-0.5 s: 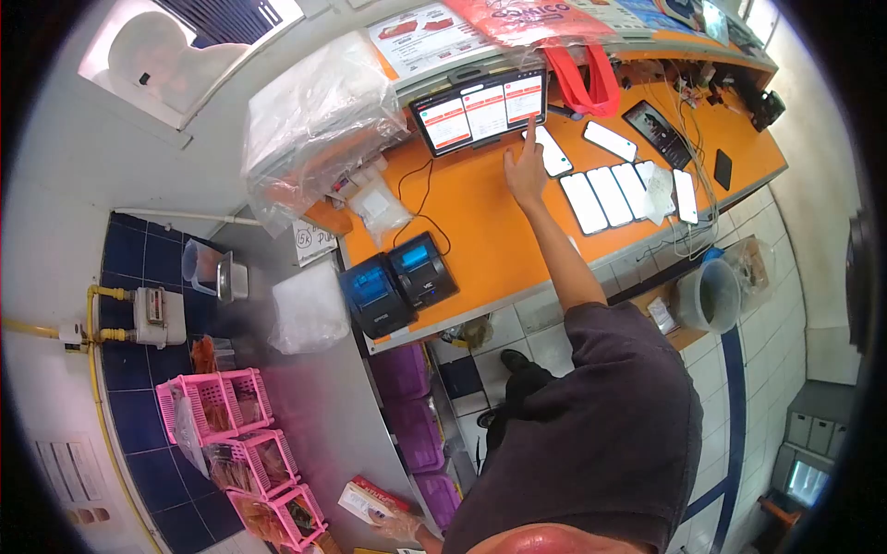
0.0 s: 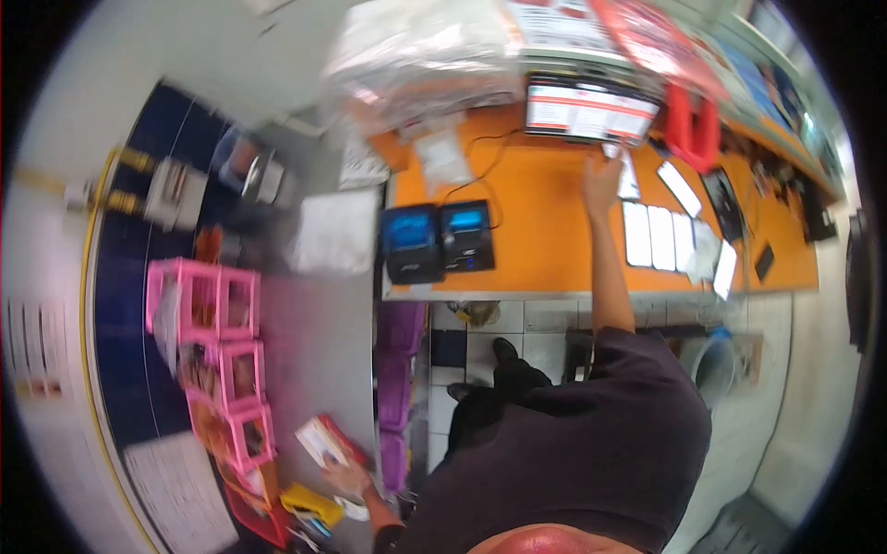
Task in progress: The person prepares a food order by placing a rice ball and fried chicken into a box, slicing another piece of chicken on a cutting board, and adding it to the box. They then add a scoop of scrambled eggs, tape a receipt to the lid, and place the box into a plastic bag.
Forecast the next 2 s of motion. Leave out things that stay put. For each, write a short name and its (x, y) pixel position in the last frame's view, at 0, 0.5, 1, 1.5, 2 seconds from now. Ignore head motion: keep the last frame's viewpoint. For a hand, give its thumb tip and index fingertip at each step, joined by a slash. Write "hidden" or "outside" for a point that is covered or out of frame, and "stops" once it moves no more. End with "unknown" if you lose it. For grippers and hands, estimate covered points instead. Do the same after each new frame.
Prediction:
cardboard food box with receipt: (330, 443) (320, 414) (300, 380) (295, 368) (295, 365)
left hand: (345, 446)/(325, 451) (341, 422)/(318, 424) (321, 394)/(300, 388) (317, 382)/(293, 374) (316, 377)/(293, 371)
right hand: (591, 154)/(624, 140) (348, 265)/(342, 261) (323, 240)/(301, 223) (330, 235)/(325, 230) (320, 238)/(316, 227)

